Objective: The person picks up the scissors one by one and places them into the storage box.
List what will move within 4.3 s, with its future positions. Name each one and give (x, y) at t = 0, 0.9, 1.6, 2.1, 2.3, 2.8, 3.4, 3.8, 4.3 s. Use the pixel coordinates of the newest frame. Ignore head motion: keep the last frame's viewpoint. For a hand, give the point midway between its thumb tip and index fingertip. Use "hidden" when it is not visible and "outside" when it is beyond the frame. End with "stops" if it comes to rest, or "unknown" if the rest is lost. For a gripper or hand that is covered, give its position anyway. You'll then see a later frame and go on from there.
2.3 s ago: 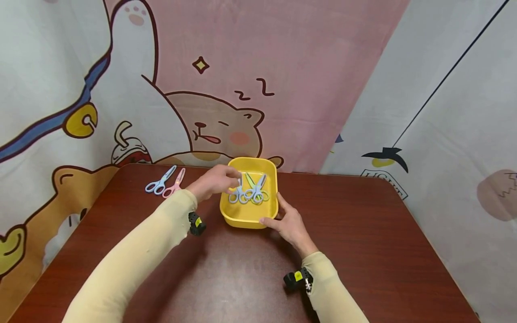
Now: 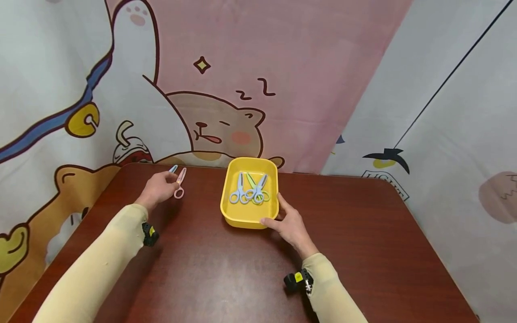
left hand: (182, 181) (183, 183) (185, 187) (184, 189) stops

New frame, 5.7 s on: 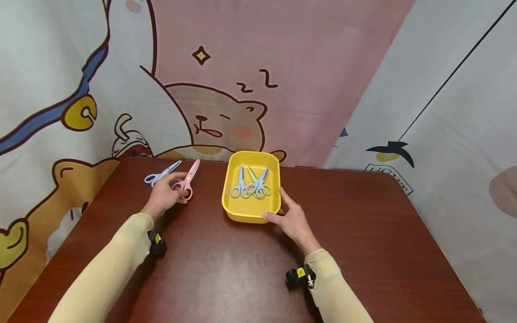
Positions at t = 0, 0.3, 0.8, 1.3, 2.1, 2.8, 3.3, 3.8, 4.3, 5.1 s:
pink scissors: (187, 180) (190, 180) (193, 180) (196, 178) (206, 177) (216, 177) (222, 177) (227, 174) (231, 173) (238, 172)
left hand: (193, 184) (194, 183) (198, 183) (201, 182) (211, 181) (221, 181) (228, 181) (234, 177) (237, 175) (243, 174)

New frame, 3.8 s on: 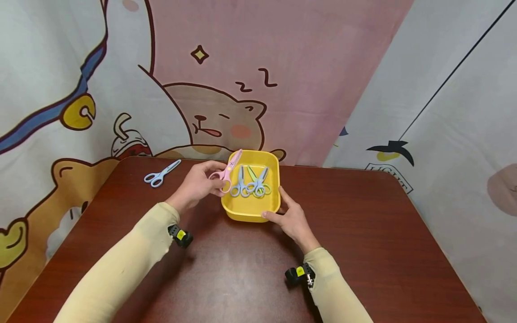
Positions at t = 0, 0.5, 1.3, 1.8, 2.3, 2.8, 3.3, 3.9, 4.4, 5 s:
pink scissors: (226, 173) (230, 172) (237, 172) (239, 173) (240, 173) (242, 172) (243, 172) (247, 173) (249, 178) (248, 180)
left hand: (233, 176) (236, 174) (242, 174) (243, 174) (245, 175) (247, 175) (249, 174) (252, 175) (252, 179) (250, 181)

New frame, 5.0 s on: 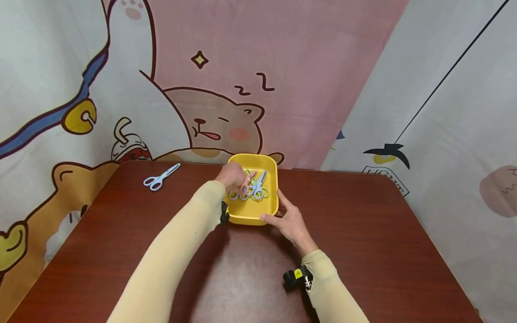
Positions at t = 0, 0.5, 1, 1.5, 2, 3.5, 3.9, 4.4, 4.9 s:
left hand: (249, 183) (245, 177) (245, 175) (244, 171) (245, 170) (226, 172) (219, 174) (210, 174) (201, 173)

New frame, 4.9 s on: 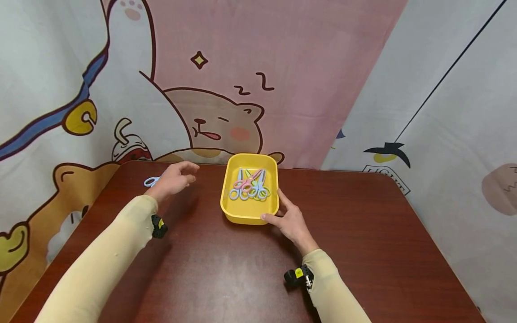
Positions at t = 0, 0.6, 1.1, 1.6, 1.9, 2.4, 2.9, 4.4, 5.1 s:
light blue scissors: (155, 180) (155, 180) (155, 180) (155, 180) (155, 180) (155, 180) (155, 180) (163, 174) (164, 174)
left hand: (202, 173) (193, 172) (186, 171) (179, 173) (175, 173) (168, 175) (165, 178) stops

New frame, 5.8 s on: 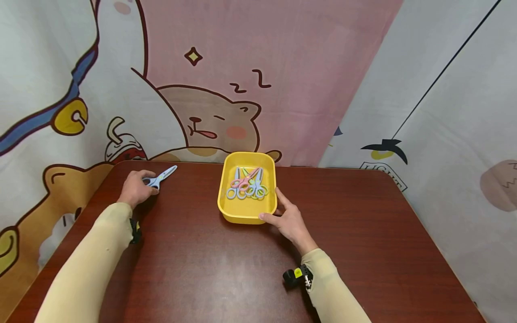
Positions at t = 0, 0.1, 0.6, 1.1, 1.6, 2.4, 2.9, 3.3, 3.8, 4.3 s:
light blue scissors: (158, 179) (158, 179) (159, 182) (160, 181) (164, 181) (169, 182) (171, 180) (176, 179) (181, 178) (186, 177)
left hand: (160, 184) (160, 184) (159, 187) (161, 187) (165, 186) (170, 186) (173, 185) (177, 184) (183, 183) (189, 182)

